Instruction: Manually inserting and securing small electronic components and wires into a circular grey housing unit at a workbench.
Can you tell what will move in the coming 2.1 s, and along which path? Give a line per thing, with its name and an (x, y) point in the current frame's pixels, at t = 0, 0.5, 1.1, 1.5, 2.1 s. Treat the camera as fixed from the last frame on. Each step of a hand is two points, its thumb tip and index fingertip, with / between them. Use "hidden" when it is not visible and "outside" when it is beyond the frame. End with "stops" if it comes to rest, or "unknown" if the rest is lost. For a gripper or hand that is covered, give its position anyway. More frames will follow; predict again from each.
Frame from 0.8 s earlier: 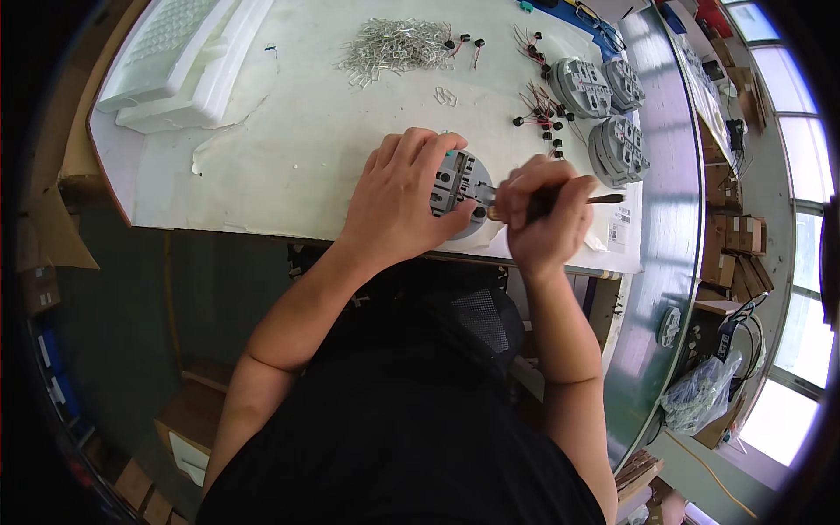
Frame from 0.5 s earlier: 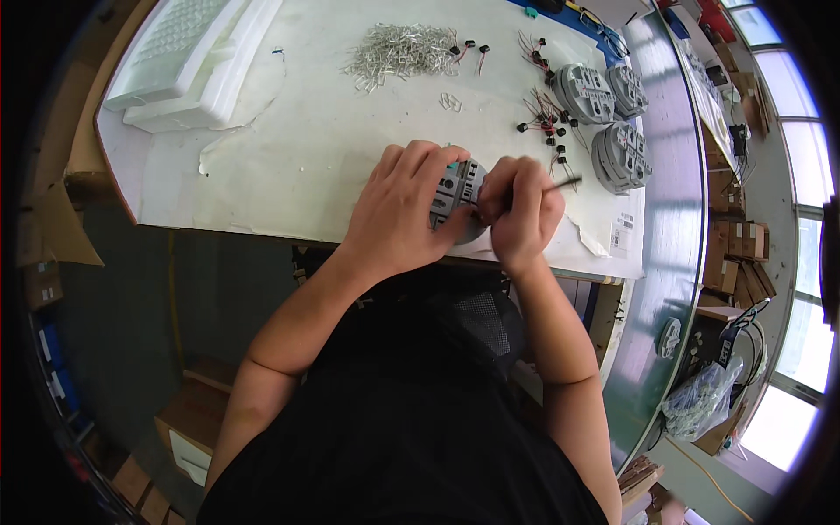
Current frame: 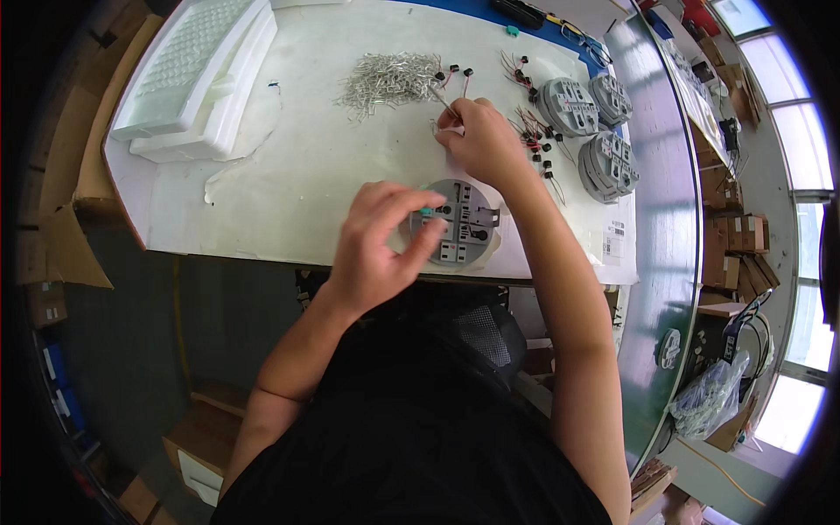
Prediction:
thin metal hand tool with dark handle: (453, 113) (499, 152) (486, 162) (500, 163) (522, 193)
small green component: (427, 211) (416, 194) (426, 199) (424, 197) hidden
left hand: (436, 224)/(433, 194) (425, 205)/(426, 186) (426, 210)/(431, 184) (423, 207)/(430, 183) (461, 204)/(464, 187)
right hand: (443, 131)/(449, 125) (475, 172)/(476, 160) (461, 181)/(474, 166) (475, 171)/(485, 182) (502, 181)/(495, 189)

